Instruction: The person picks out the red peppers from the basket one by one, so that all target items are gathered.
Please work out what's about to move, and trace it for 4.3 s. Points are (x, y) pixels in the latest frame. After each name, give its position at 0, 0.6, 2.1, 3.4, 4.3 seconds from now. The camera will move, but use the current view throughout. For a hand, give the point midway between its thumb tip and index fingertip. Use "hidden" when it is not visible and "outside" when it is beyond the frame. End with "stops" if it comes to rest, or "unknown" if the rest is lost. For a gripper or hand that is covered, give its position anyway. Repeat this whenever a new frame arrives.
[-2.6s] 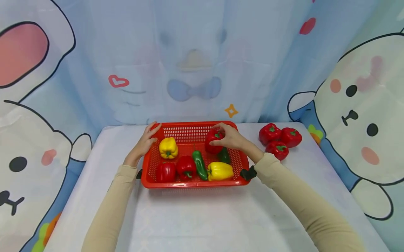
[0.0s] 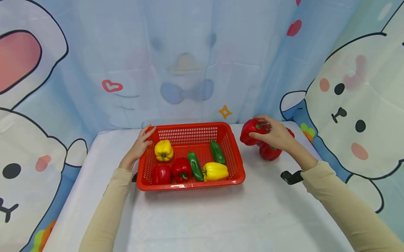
red bell pepper: (252, 132) (286, 132) (291, 152) stops
right hand: (263, 127) (294, 127) (298, 148) (280, 136) (236, 134)

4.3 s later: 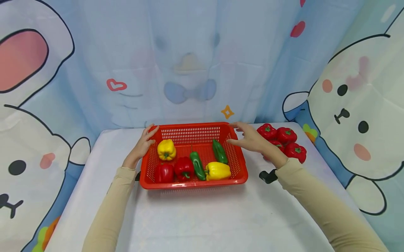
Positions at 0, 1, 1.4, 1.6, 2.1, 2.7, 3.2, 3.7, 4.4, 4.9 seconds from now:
right hand: (239, 134) (205, 146) (198, 152) (195, 156) (193, 163) (194, 167) (194, 167) (194, 167) (195, 164) (197, 159)

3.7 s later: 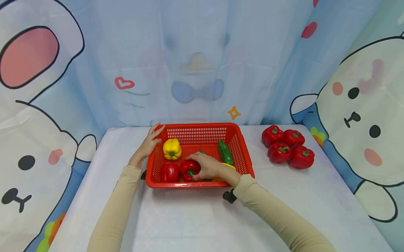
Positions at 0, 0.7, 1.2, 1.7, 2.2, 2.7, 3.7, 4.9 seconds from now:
red bell pepper: (189, 169) (190, 167) (194, 163) (199, 158) (206, 154) (211, 151) (233, 145) (264, 151)
right hand: (200, 168) (201, 165) (203, 159) (210, 153) (217, 148) (223, 146) (247, 140) (279, 146)

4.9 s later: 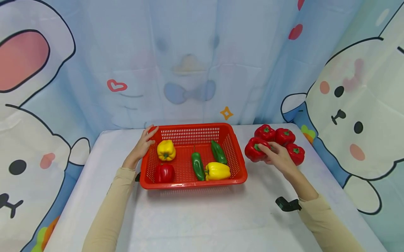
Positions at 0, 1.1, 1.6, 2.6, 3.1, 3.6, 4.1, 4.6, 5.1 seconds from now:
red bell pepper: (256, 149) (266, 161) (270, 165) (272, 168) stops
right hand: (270, 144) (279, 155) (283, 159) (286, 163) (288, 163) (292, 160) (293, 150) (273, 142) (251, 140)

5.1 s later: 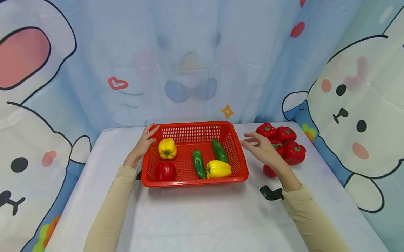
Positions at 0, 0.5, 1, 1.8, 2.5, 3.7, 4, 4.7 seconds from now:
red bell pepper: (166, 171) (166, 171) (166, 171) (166, 171) (165, 170) (166, 165) (167, 162) (180, 157)
right hand: (252, 138) (223, 144) (201, 147) (185, 155) (178, 164) (178, 156) (179, 155) (191, 152)

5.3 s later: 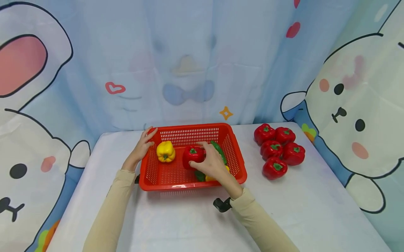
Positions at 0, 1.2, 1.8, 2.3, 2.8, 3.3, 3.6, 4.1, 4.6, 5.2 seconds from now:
red bell pepper: (193, 157) (226, 150) (240, 148) (262, 150) (287, 155) (298, 161) (300, 162) (302, 167) (301, 171) (297, 177)
right hand: (205, 152) (237, 147) (252, 145) (275, 147) (297, 153) (308, 158) (311, 159) (312, 164) (311, 169) (308, 172)

